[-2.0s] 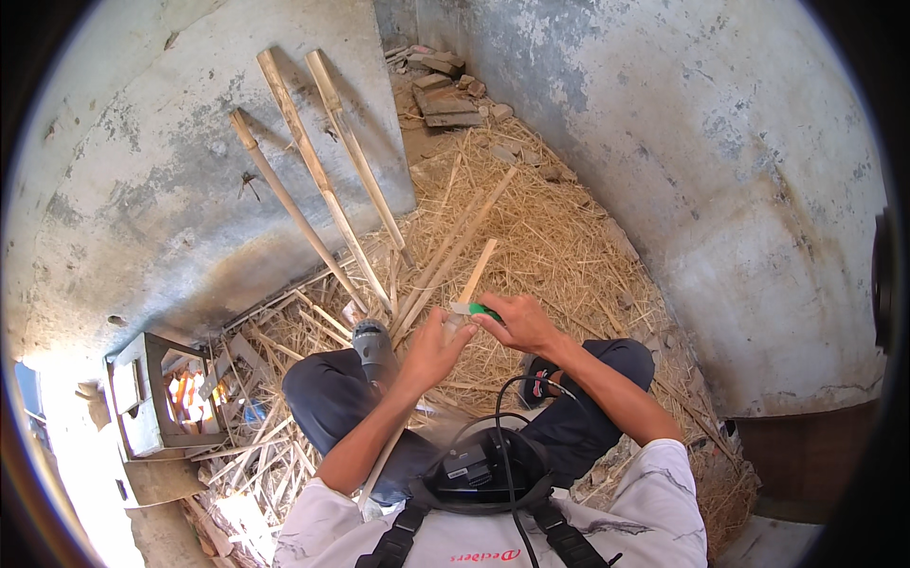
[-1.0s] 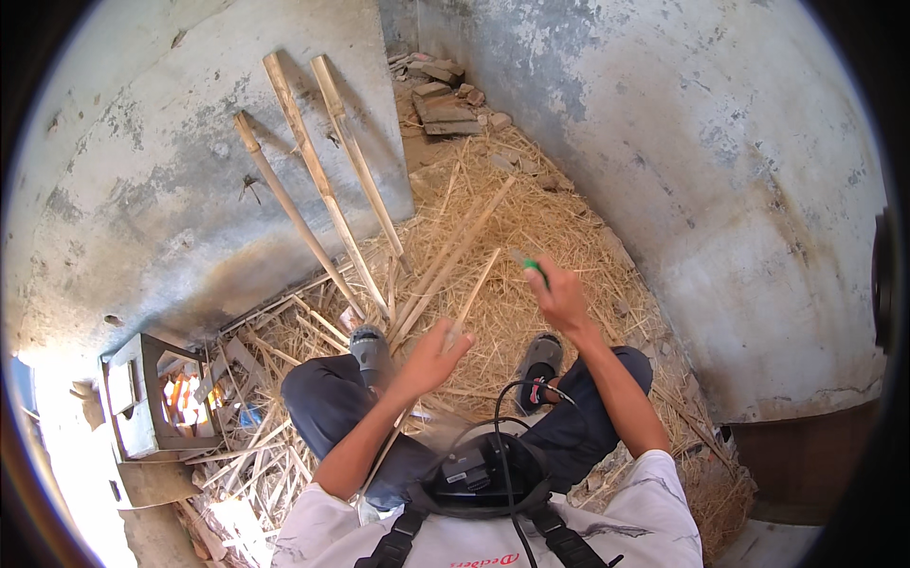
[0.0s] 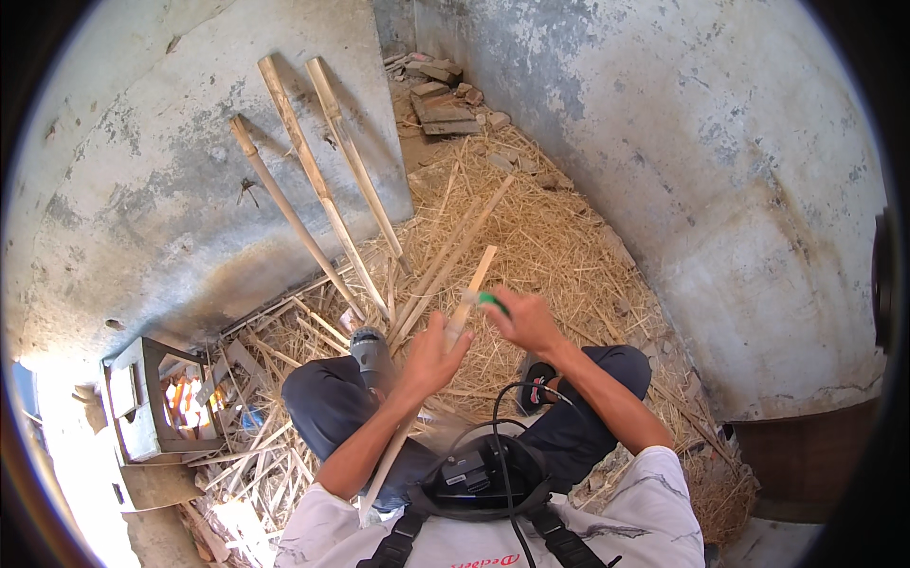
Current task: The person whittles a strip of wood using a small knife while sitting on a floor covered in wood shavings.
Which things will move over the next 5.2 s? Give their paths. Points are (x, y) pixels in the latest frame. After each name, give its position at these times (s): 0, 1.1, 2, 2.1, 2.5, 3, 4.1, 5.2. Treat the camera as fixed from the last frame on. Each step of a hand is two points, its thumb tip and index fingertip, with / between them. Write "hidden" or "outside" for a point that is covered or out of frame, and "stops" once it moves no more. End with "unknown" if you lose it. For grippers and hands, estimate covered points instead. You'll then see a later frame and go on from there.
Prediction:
green utility knife: (493, 301) (487, 316) (548, 251) (519, 279) (482, 321) (481, 319) (549, 274) (541, 265)
left hand: (470, 336)/(449, 333) (473, 335)/(472, 335) (467, 344)/(458, 349) (469, 342)/(460, 346) (475, 337)/(468, 332) (468, 331)/(469, 343) (470, 341)/(462, 348) (471, 334)/(479, 351)
right hand: (490, 300)/(495, 291) (476, 326)/(484, 314) (537, 253)/(539, 257) (509, 281)/(513, 278) (473, 331)/(478, 318) (472, 329)/(478, 317) (541, 251)/(533, 266) (515, 265)/(512, 267)

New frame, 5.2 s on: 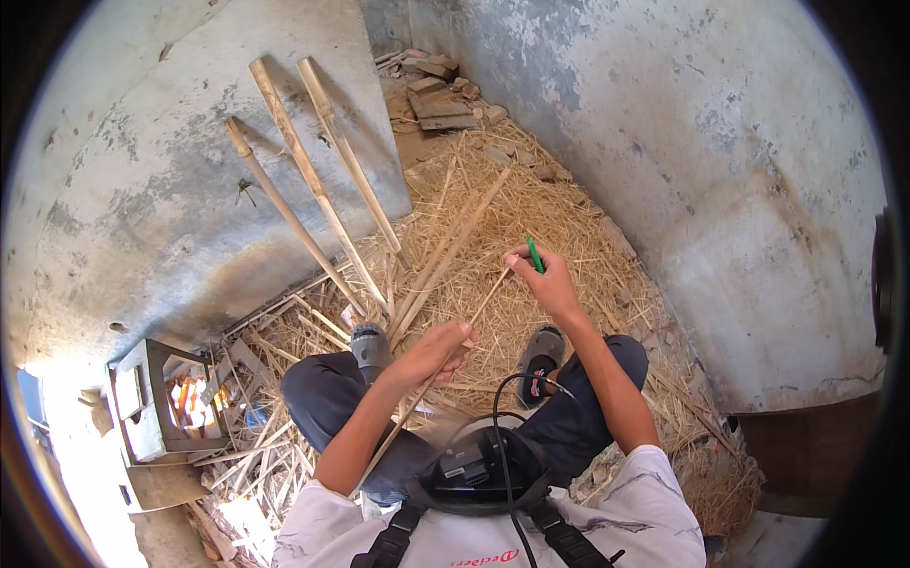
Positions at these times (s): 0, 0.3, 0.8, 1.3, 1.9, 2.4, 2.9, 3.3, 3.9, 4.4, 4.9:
thin bamboo strip: (439, 368) (452, 375) (431, 355) stops
green utility knife: (536, 257) (548, 256) (497, 310) (480, 316) (483, 309) (505, 279) (499, 296) (480, 309) (493, 293) (557, 243) (493, 297)
left hand: (466, 327)/(475, 344) (480, 341)/(488, 346) (478, 339)/(469, 336) (469, 342)/(463, 342) (468, 338)/(454, 347) (466, 336)/(449, 348) (467, 333)/(447, 348) (465, 331)/(450, 343) (465, 336)/(454, 344) (466, 346)/(453, 354) (463, 328)/(456, 320)
right hand: (510, 257)/(507, 260) (520, 255)/(512, 248) (491, 316)/(493, 302) (471, 326)/(475, 310) (474, 317)/(481, 305) (497, 282)/(506, 279) (491, 300)/(496, 290) (471, 318)/(479, 305) (483, 300)/(490, 288) (544, 241)/(545, 246) (484, 304)/(487, 291)

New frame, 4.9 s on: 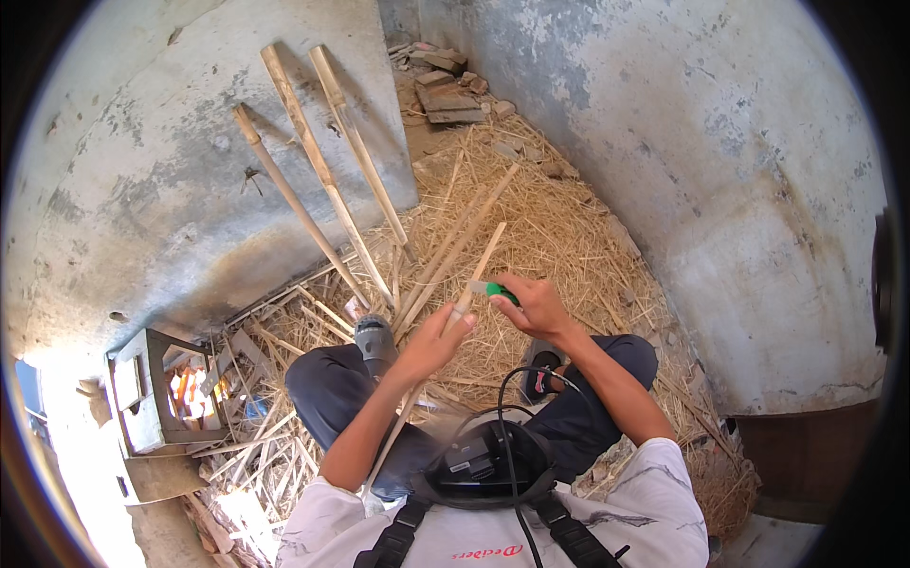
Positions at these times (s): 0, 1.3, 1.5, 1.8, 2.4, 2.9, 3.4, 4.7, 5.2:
left hand: (471, 323)/(463, 314) (475, 328)/(473, 328) (476, 328)/(471, 333) (474, 329)/(467, 336) (463, 320)/(452, 341) (471, 312)/(462, 339) (474, 317)/(457, 339) (475, 326)/(470, 313) (476, 329)/(473, 331)
right hand: (493, 299)/(496, 286) (487, 306)/(491, 291) (490, 302)/(494, 286) (503, 280)/(509, 268) (496, 300)/(500, 289) (480, 313)/(487, 301) (487, 302)/(493, 289) stops

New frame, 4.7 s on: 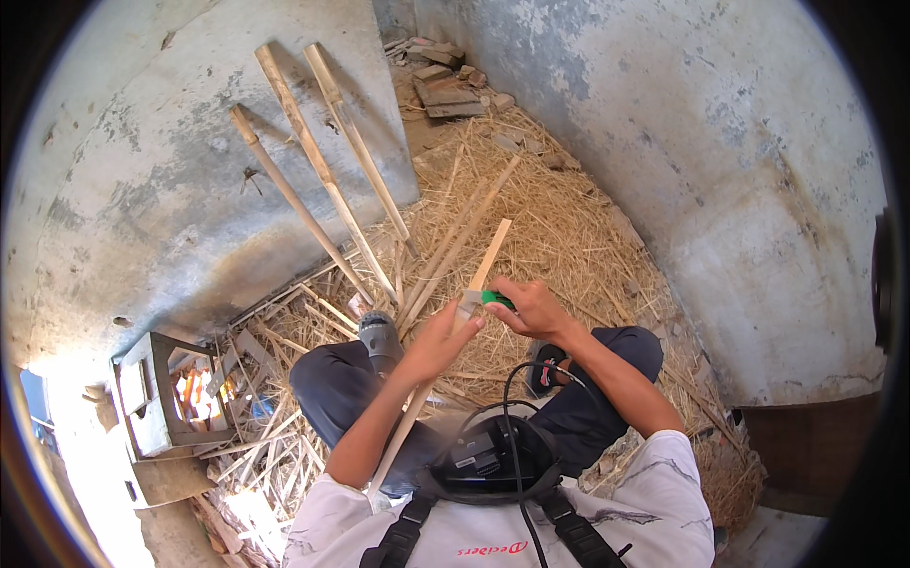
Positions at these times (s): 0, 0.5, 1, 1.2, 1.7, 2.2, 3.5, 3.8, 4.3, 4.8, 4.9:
thin bamboo strip: (439, 349) (440, 349) (443, 347) (442, 347) (440, 351) (473, 369) (458, 361) (454, 358) (442, 355) (436, 362) (437, 360)
green utility knife: (498, 298) (499, 293) (508, 283) (524, 264) (586, 236) (559, 247) (527, 271) (521, 278) (518, 270) (576, 228) (556, 248)
left hand: (480, 320)/(475, 307) (481, 323)/(478, 325) (479, 323)/(466, 334) (478, 324)/(466, 335) (458, 328)/(453, 347) (482, 313)/(500, 335) (494, 293)/(496, 305) (494, 292)/(498, 303) (487, 290)/(488, 301) (486, 297)/(484, 308) (482, 292)/(482, 299)
right hand: (488, 308)/(492, 292) (489, 302)/(495, 287) (497, 290)/(505, 278) (508, 273)/(516, 263) (579, 218)/(566, 227) (538, 241)/(539, 254) (515, 277)/(520, 263) (508, 287)/(514, 272) (505, 280)/(510, 264) (561, 229)/(563, 234) (543, 251)/(546, 248)

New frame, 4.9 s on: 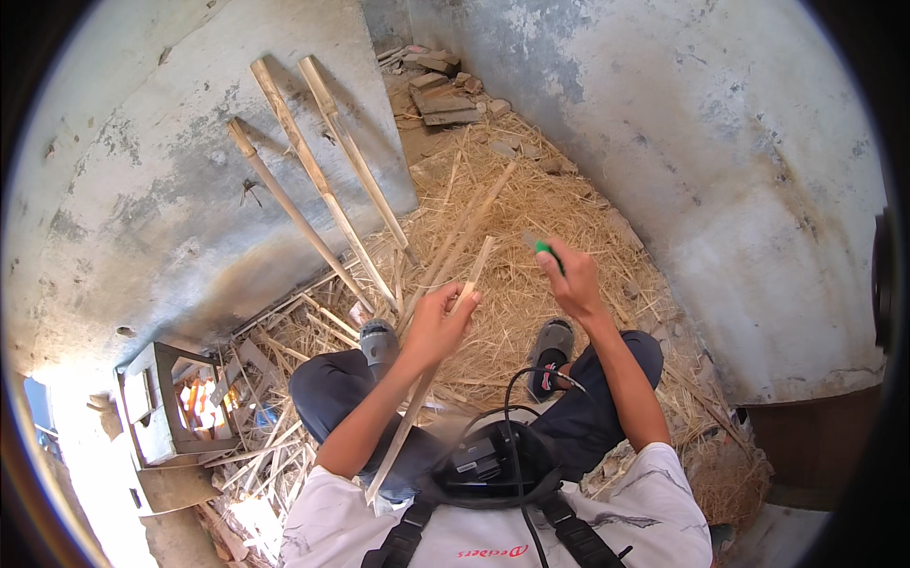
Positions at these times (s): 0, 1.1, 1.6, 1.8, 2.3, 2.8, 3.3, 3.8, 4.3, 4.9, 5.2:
thin bamboo strip: (434, 366) (439, 365) (440, 367) (440, 367) (439, 362) (441, 366) (442, 364) (441, 363) (444, 363) (445, 373) (458, 367)
green utility knife: (549, 253) (516, 270) (579, 220) (533, 264) (511, 281) (567, 231) (516, 280) (511, 279) (553, 240) (545, 252) (568, 246)
left hand: (477, 299)/(477, 306) (485, 299)/(484, 303) (491, 310)/(490, 322) (488, 301)/(487, 315) (484, 294)/(487, 310) (488, 306)/(487, 321) (485, 297)/(489, 316) (483, 293)/(489, 312) (484, 303)/(488, 324) (496, 316)/(497, 316) (488, 343)/(488, 341)
right hand: (536, 255)/(540, 253) (504, 277)/(511, 264) (563, 220)/(563, 222) (522, 264)/(528, 258) (498, 289)/(505, 275) (551, 232)/(554, 233) (503, 287)/(511, 277) (499, 287)/(507, 275) (541, 239)/(548, 238) (518, 262)/(510, 251) (542, 242)/(532, 233)

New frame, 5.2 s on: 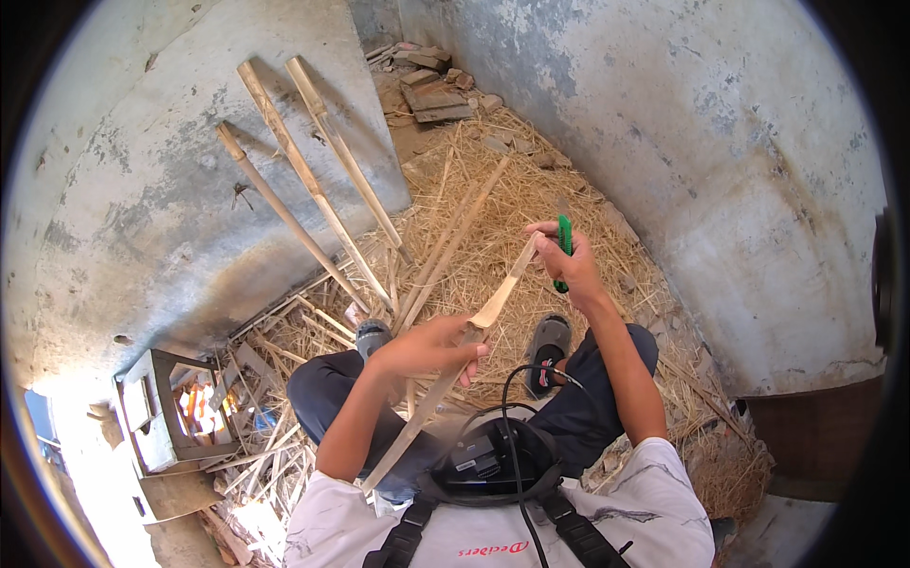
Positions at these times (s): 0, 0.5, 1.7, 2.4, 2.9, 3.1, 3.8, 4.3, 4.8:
thin bamboo strip: (455, 368) (445, 339) (440, 339) (446, 344) (439, 336) stops
green utility knife: (564, 243) (514, 280) (511, 270) (592, 207) (511, 278) (503, 283) (506, 277) (559, 226) (516, 276)
left hand: (485, 343)/(486, 341) (490, 309)/(477, 301) (480, 297)/(468, 306) (488, 310)/(466, 329) (486, 295)/(471, 324) (488, 300)/(475, 315) (480, 297)/(462, 321) (485, 308)/(464, 336) (483, 300)/(470, 319)
right hand: (538, 239)/(528, 230) (505, 286)/(511, 274) (502, 277)/(510, 263) (573, 205)/(576, 207) (498, 286)/(504, 271) (490, 295)/(497, 279) (493, 287)/(501, 270) (546, 229)/(552, 228) (505, 281)/(509, 268)

